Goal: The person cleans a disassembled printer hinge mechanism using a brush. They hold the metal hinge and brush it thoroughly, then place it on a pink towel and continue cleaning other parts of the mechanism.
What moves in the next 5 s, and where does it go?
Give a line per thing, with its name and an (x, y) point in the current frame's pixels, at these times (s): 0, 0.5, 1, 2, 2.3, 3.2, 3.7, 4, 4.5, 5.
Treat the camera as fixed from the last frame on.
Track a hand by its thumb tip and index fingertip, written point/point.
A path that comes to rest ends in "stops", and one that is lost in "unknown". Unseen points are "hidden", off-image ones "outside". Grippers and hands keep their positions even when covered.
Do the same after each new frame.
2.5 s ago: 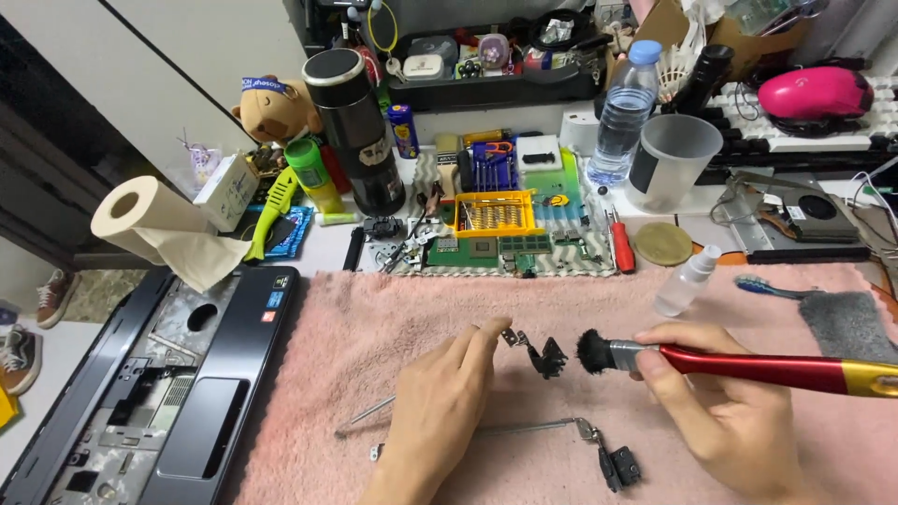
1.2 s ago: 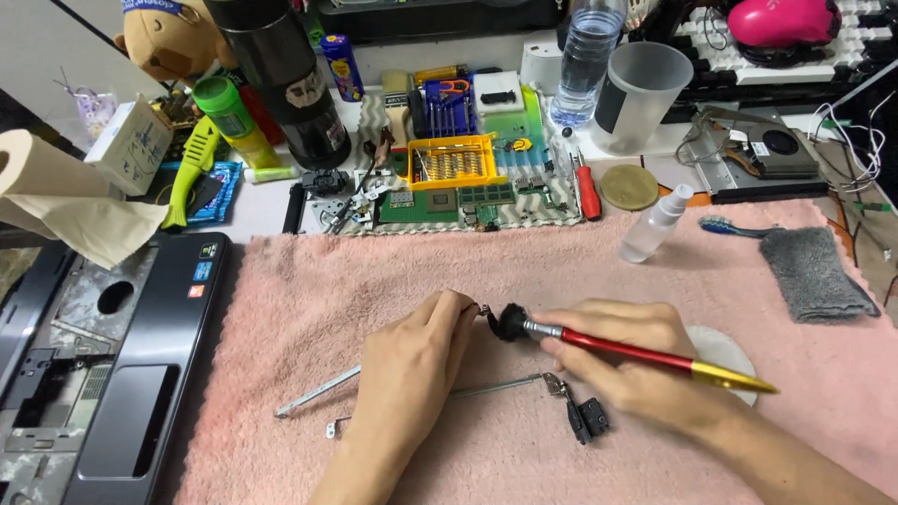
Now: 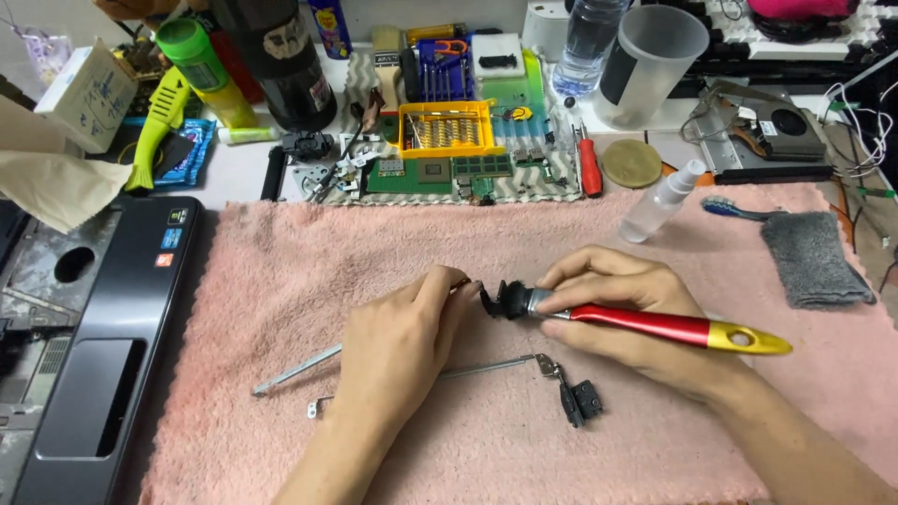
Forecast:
red and gold handled brush: (643, 323) (636, 318) (642, 309) (668, 352) (657, 319) (695, 315) (708, 354) (696, 372) (679, 366) (660, 376)
metal hinge arm with black mount: (470, 285) (467, 283) (471, 286) (449, 276) (465, 285) (466, 282) (461, 304) (485, 303) (489, 298) (489, 296)
left hand: (473, 290)/(453, 293) (466, 286)/(459, 285) (467, 289)/(460, 288) (436, 274)/(432, 285) (458, 282)/(444, 304) (456, 283)/(449, 291) (450, 289)/(442, 351) (472, 301)/(490, 328) (481, 298)/(497, 326) (482, 294)/(494, 328)
right hand: (548, 330)/(535, 309) (539, 326)/(530, 311) (542, 318)/(528, 303) (546, 341)/(538, 327) (540, 343)/(536, 322) (569, 321)/(565, 308) (611, 337)/(634, 308) (611, 360)/(616, 329) (591, 347)/(604, 317) (576, 343)/(588, 322)

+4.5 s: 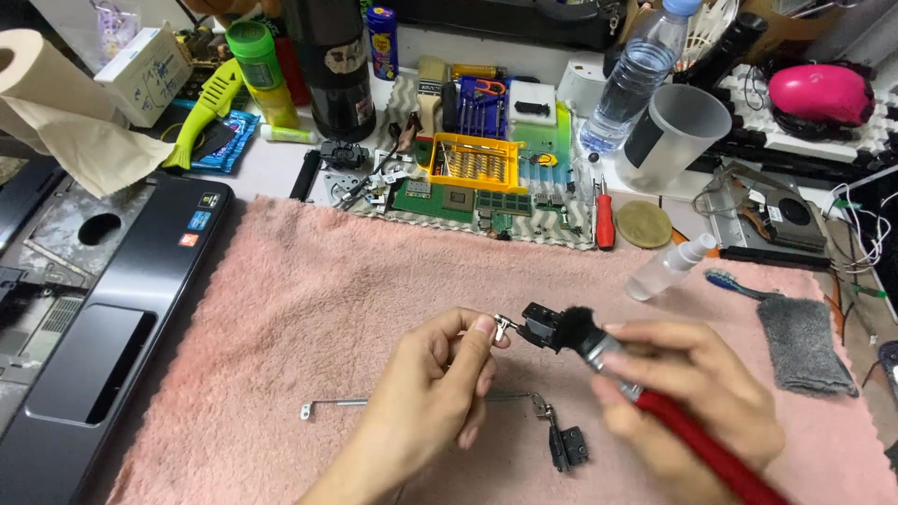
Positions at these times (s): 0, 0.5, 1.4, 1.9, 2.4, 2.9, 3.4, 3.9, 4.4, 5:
red and gold handled brush: (676, 421) (657, 427) (700, 399) (700, 390) (668, 401) (627, 407) (611, 413) (612, 418) (627, 414) (619, 428)
metal hinge arm with black mount: (502, 327) (505, 324) (475, 290) (487, 301) (485, 305) (498, 316) (497, 309) (498, 314) (491, 316) (499, 312)
left hand: (495, 325)/(505, 354) (496, 322)/(503, 356) (463, 295)/(482, 322) (484, 306)/(497, 339) (483, 308)/(482, 347) (510, 331)/(495, 360) (504, 321)/(492, 354) (505, 323)/(491, 355) (498, 326)/(485, 355) (508, 317)/(499, 354)
right hand: (594, 389)/(612, 363) (581, 383)/(597, 365) (597, 366)/(611, 339) (589, 363)/(589, 346) (580, 362)/(592, 340) (545, 373)/(549, 351) (535, 370)/(544, 371) (534, 375)/(542, 363) (548, 363)/(550, 352) (540, 367)/(547, 362)

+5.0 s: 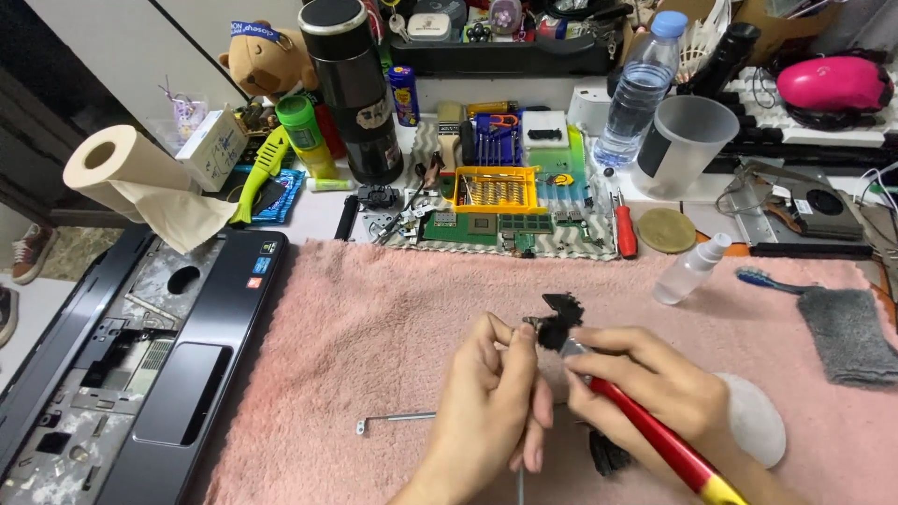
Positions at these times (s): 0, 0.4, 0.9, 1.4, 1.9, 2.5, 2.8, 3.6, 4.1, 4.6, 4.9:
red and gold handled brush: (645, 421) (668, 407) (679, 420) (666, 428) (772, 392) (768, 388) (749, 352) (681, 425) (698, 428) (689, 424) (761, 419)
metal hinge arm with black mount: (530, 325) (504, 318) (542, 346) (551, 349) (522, 299) (493, 307) stops
metal hinge arm with black mount: (421, 415) (421, 415) (421, 415) (421, 415) (421, 415) (548, 392) (535, 398) (505, 400) (512, 402) stops
left hand: (535, 326)/(530, 361) (496, 320)/(511, 331) (531, 343)/(569, 353) (541, 345)/(564, 371) (525, 286)/(520, 322) (509, 391)/(507, 376) (510, 405)/(498, 403) (493, 393)/(478, 417) (489, 404)/(482, 414) (490, 400)/(484, 416) (512, 402)/(486, 413)
right hand: (567, 368)/(573, 364) (592, 376)/(610, 346) (610, 385)/(622, 362) (603, 395)/(615, 379) (678, 320)/(696, 309) (662, 321)/(681, 306) (642, 336)/(658, 292) (593, 421)/(583, 419) (606, 428)/(593, 419) (598, 407)/(583, 403) (666, 418)/(650, 417)

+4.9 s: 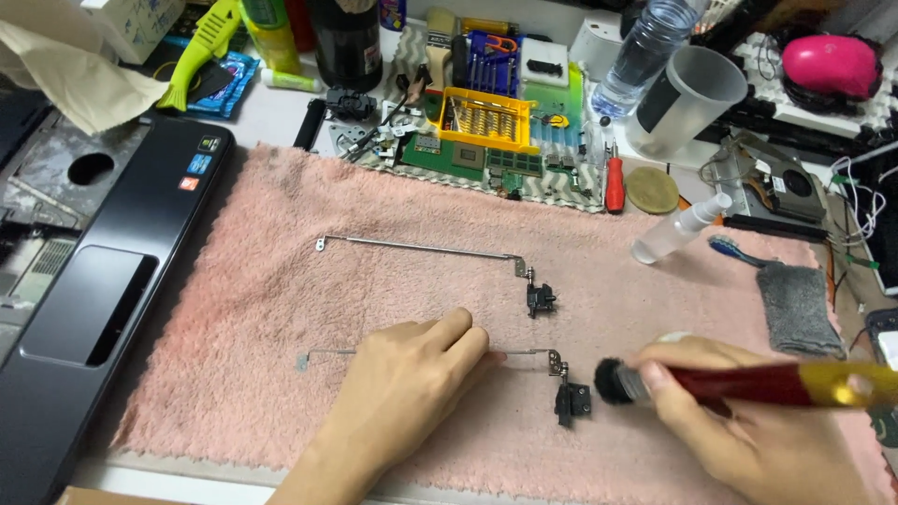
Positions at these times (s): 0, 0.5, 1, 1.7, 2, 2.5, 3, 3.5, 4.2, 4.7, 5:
red and gold handled brush: (744, 383) (616, 393) (611, 369) (623, 374) (641, 368) (612, 344) (617, 316) (627, 337) (600, 373) (564, 374) (744, 360)
metal hinge arm with black mount: (512, 352) (497, 354) (479, 355) (482, 354) (485, 356) (479, 358) (482, 356) (489, 352) (512, 353) (507, 355) (506, 362)
left hand: (490, 351)/(461, 360) (468, 357)/(464, 365) (471, 359)/(463, 371) (483, 353)/(454, 376) (491, 351)/(456, 372) (490, 355)/(463, 375) (469, 364)/(460, 379) (457, 360)/(456, 374) (493, 357)/(464, 377) (487, 359)/(462, 380) (473, 372)/(454, 387)
right hand: (649, 377)/(628, 374) (565, 414)/(558, 419) (559, 398)/(552, 391) (560, 385)/(546, 376) (574, 392)/(573, 390) (559, 374)/(567, 368) (561, 346)/(595, 380) (571, 365)/(574, 366) (565, 392)/(580, 399) (557, 401)/(587, 409) (646, 377)/(631, 386)

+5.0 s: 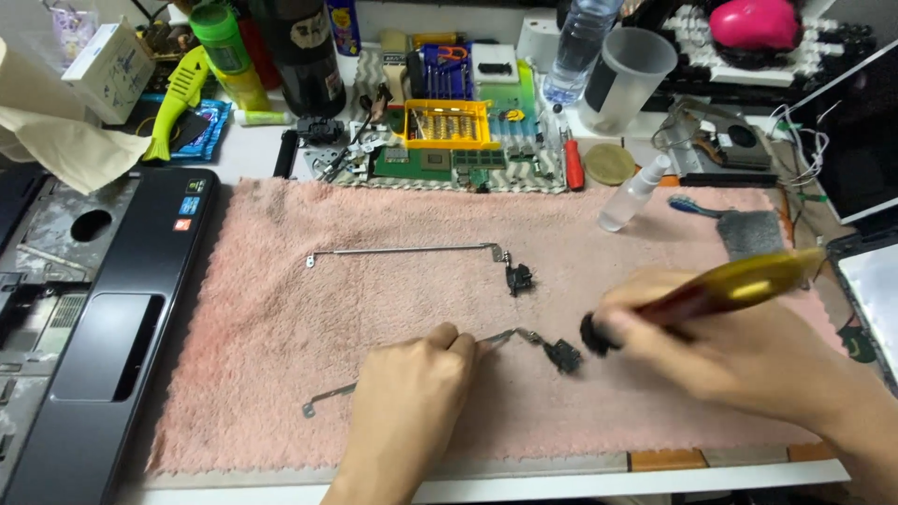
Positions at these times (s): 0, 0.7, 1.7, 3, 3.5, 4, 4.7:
red and gold handled brush: (695, 299) (730, 284) (499, 307) (657, 311) (527, 352) (483, 274) (666, 298)
metal hinge arm with black mount: (494, 339) (487, 381) (523, 378) (512, 379) (333, 406) (517, 377) (506, 378)
left hand: (469, 356)/(454, 372) (434, 394)/(441, 396) (469, 401)/(471, 431) (499, 378)/(472, 403) (479, 377)/(451, 406) (491, 372)/(463, 402) (494, 377)/(465, 399)
right hand: (614, 329)/(606, 341) (636, 307)/(612, 296) (502, 335)/(492, 330) (585, 321)/(561, 318) (533, 324)/(542, 338) (484, 308)/(474, 330) (597, 312)/(578, 304)

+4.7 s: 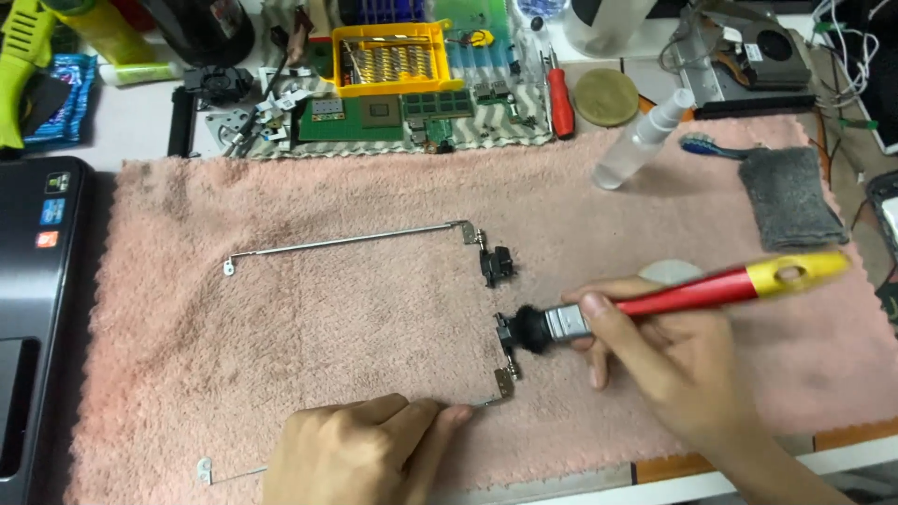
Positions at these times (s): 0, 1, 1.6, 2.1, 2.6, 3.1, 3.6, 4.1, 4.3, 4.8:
red and gold handled brush: (681, 296) (544, 369) (635, 309) (786, 346) (631, 294) (617, 289) (594, 273) (589, 282) (608, 299) (641, 348)
metal hinge arm with black mount: (480, 404) (338, 416) (357, 366) (470, 405) (328, 387) (327, 401) (325, 413) (323, 410) stops
left hand: (464, 406)/(431, 433) (481, 376)/(476, 364) (515, 384)/(469, 383) (478, 416)/(453, 414) (502, 418)/(458, 421) (499, 437)/(454, 439) (500, 448)/(468, 432) (497, 437)/(459, 439) stops
right hand: (590, 316)/(567, 301) (498, 370)/(491, 370) (569, 345)/(542, 335) (680, 351)/(627, 343) (576, 313)/(552, 334) (569, 313)/(548, 334) (552, 305)/(539, 330) (545, 311)/(540, 333) (549, 338)/(541, 348) (559, 375)/(537, 366)

